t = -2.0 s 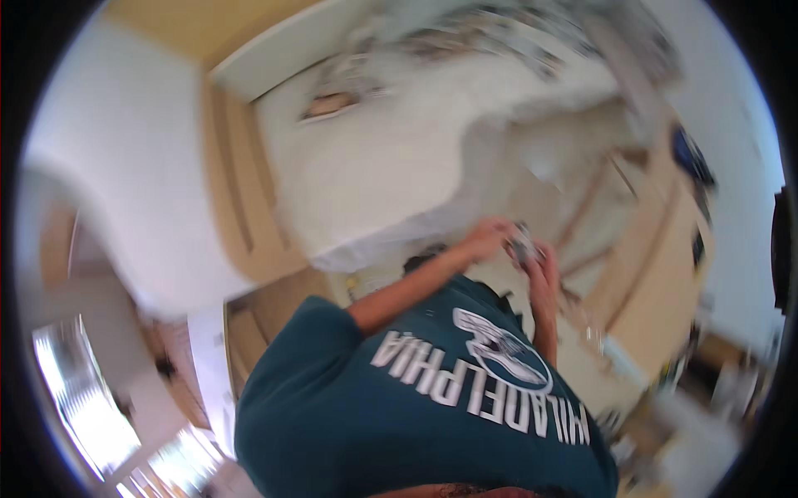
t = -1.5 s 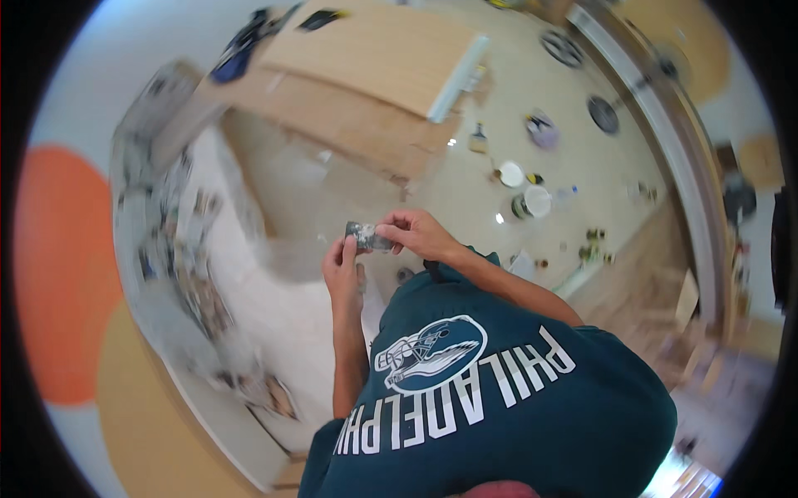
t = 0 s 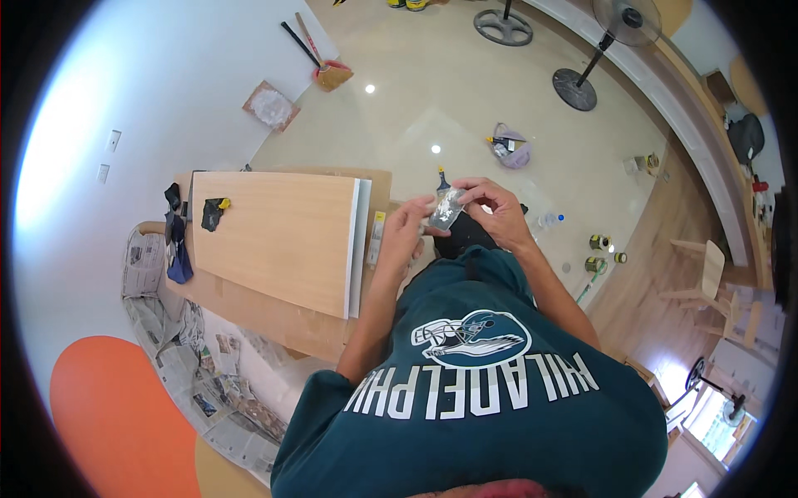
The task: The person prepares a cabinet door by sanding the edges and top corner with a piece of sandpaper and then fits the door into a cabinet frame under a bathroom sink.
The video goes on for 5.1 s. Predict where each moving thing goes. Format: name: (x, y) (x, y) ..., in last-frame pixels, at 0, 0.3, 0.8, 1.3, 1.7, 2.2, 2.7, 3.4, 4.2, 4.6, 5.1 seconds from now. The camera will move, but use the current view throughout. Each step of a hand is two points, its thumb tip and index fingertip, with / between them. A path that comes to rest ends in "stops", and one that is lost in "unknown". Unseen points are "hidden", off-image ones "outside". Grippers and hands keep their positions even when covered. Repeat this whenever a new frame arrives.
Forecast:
small gray sandpaper piece: (446, 208) (423, 164) (457, 64) outside outside outside outside outside outside (212, 5) (185, 34)
left hand: (429, 205)/(437, 206) (426, 168)/(428, 169) (451, 64)/(451, 72) outside outside outside outside outside outside (211, 4)/(213, 5) (183, 35)/(184, 36)
right hand: (465, 202)/(458, 195) (438, 154)/(433, 149) (460, 61)/(462, 65) outside outside outside outside outside outside (214, 2)/(214, 5) (186, 32)/(186, 34)

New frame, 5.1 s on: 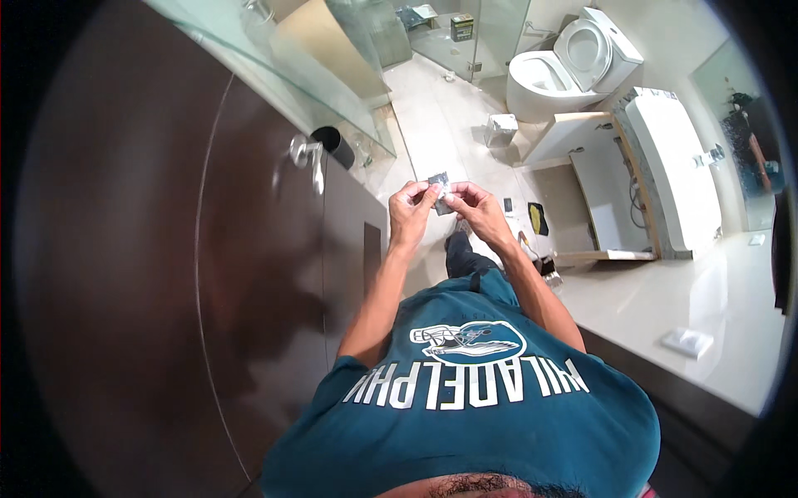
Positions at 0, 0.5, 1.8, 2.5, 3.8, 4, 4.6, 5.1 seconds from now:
small gray sandpaper piece: (440, 193) (484, 79) (548, 101) (520, 193) (509, 215) (508, 217) (504, 246) (523, 250)
left hand: (437, 187)/(439, 186) (479, 74)/(478, 76) (548, 97)/(545, 95) (531, 187)/(524, 188) (568, 121)/(576, 119) (566, 121)/(574, 119) (560, 129)/(569, 117) (568, 142)/(575, 126)
right hand: (449, 199)/(447, 196) (486, 71)/(485, 74) (543, 100)/(536, 102) (518, 191)/(518, 189) (519, 220)/(521, 221) (509, 214)/(507, 217) (505, 246)/(505, 247) (523, 249)/(524, 251)

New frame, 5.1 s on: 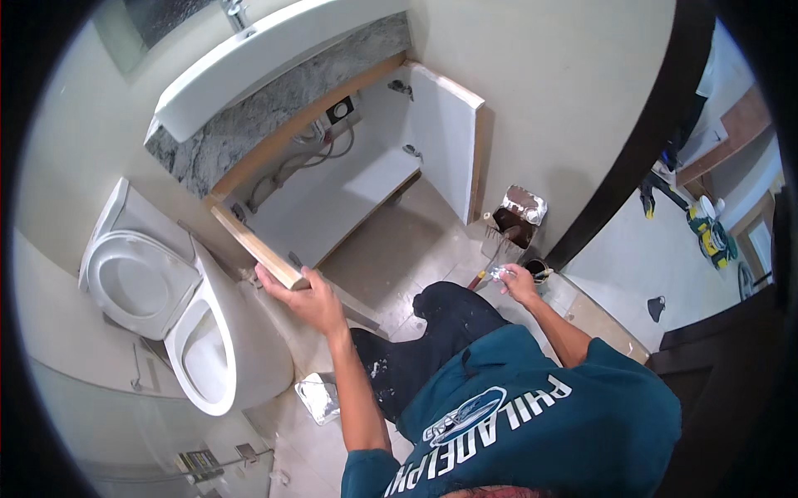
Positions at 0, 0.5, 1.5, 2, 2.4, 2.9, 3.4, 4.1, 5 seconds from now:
small gray sandpaper piece: (499, 273) (415, 243) (258, 298) (252, 296) (247, 280) (261, 302) (278, 319) (235, 270) (229, 251)
wooden cabinet door with white inner face: (277, 259) (266, 259) (261, 259) (260, 261) (274, 262) (268, 255) (261, 256) (270, 257) (268, 255)
left hand: (302, 271)/(259, 267) (305, 278)/(261, 283) (305, 292)/(272, 287) (299, 298)/(262, 297) (308, 291)/(260, 291) (316, 287)/(267, 290) (309, 289)/(273, 284) stops
right hand: (498, 273)/(497, 270) (423, 244)/(412, 240) (288, 277)/(266, 297) (271, 282)/(253, 299) (268, 267)/(255, 283) (283, 282)/(269, 304) (282, 278)/(269, 305) (244, 250)/(235, 265) (241, 231)/(233, 246)

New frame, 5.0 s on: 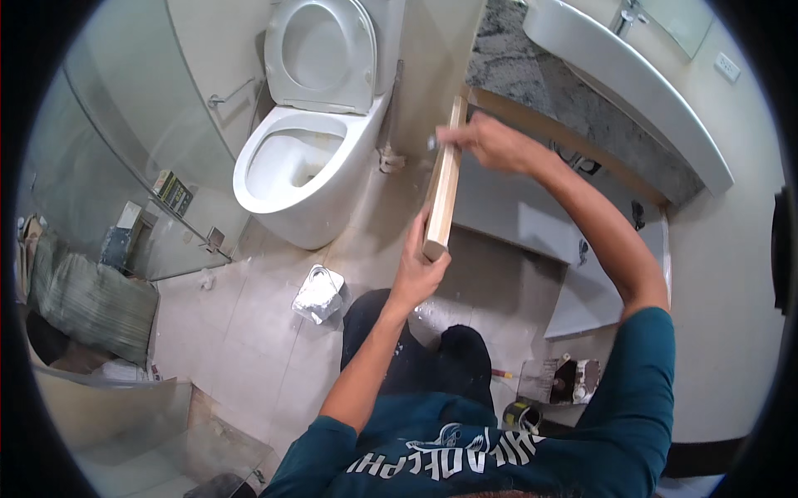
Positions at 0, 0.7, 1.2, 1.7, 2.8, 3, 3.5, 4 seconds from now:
small gray sandpaper piece: (434, 142) (441, 127) (420, 154) (438, 113) (450, 105) (437, 107) (439, 119) (436, 127)
right hand: (463, 146)/(441, 143) (460, 137)/(439, 134) (454, 141)/(431, 141) (464, 121)/(443, 119) (460, 115)/(445, 108) (460, 117)/(440, 110) (462, 121)/(446, 119) (455, 127)/(441, 125)

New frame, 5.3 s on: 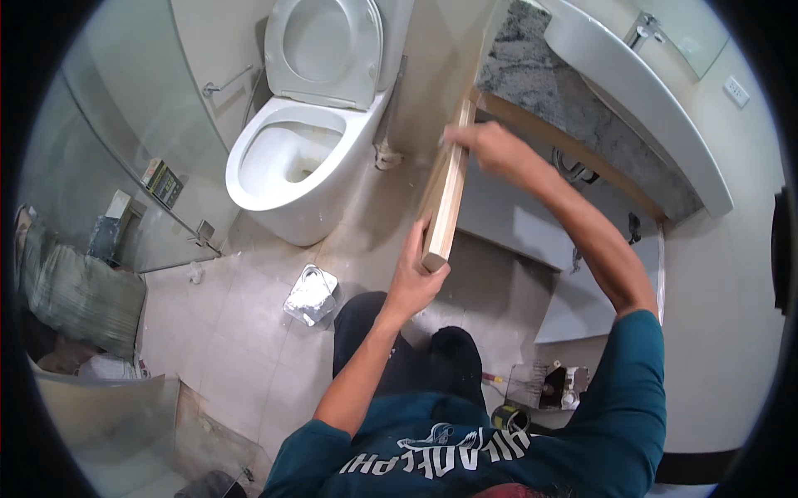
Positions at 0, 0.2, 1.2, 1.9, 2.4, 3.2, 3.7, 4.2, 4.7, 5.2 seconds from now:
small gray sandpaper piece: (444, 139) (446, 136) (454, 118) (457, 102) (431, 185) (427, 238) (425, 241) (550, 285) (528, 321) (520, 320)
wooden cabinet door with white inner face: (446, 187) (450, 186) (447, 188) (445, 191) (445, 198) (439, 194) (441, 196) (445, 195) (443, 192) (454, 202)
left hand: (442, 257)/(430, 211) (444, 257)/(432, 213) (436, 260)/(424, 211) (440, 261)/(427, 217) (444, 262)/(431, 215) (449, 262)/(434, 216) (454, 263)/(442, 216) (450, 225)/(434, 200) (428, 123)/(419, 144) (445, 195)/(435, 199)
right hand: (476, 143)/(449, 132) (480, 149)/(452, 135) (476, 136)/(449, 126) (479, 115)/(459, 108) (484, 179)/(447, 167) (487, 212)/(439, 208) (482, 246)/(431, 237) (563, 307)/(558, 279) (537, 331)/(532, 313) (534, 328)/(528, 311)

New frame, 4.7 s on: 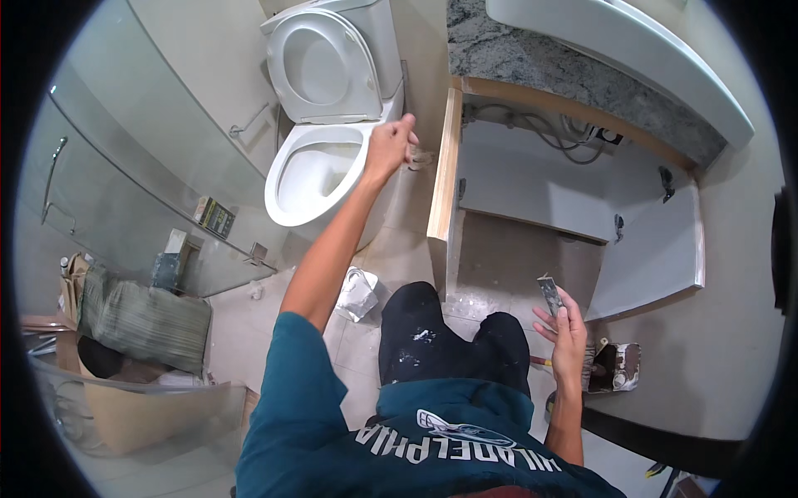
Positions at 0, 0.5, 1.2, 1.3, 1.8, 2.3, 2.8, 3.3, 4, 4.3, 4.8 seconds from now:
small gray sandpaper piece: (550, 295) (544, 295) (551, 309) (553, 303) (519, 273) (511, 241) (508, 243) (495, 242) (499, 232) (475, 251) (425, 207)
left hand: (414, 121)/(414, 142) (435, 183)/(432, 188) (427, 108)/(425, 129) (442, 125)/(437, 147) (468, 211)/(463, 203) (489, 243)/(487, 238) (472, 255)/(471, 226) (480, 237)/(480, 229) (463, 234)/(463, 227) (460, 244)/(449, 224) (463, 230)/(443, 196)
right hand: (560, 305)/(555, 287) (557, 302)/(552, 285) (563, 302)/(552, 301) (563, 297)/(551, 294) (524, 271)/(515, 258) (517, 238)/(505, 234) (516, 253)/(512, 234) (516, 260)/(510, 238) (514, 249)/(522, 210) (487, 248)/(469, 221) (451, 210)/(423, 200)

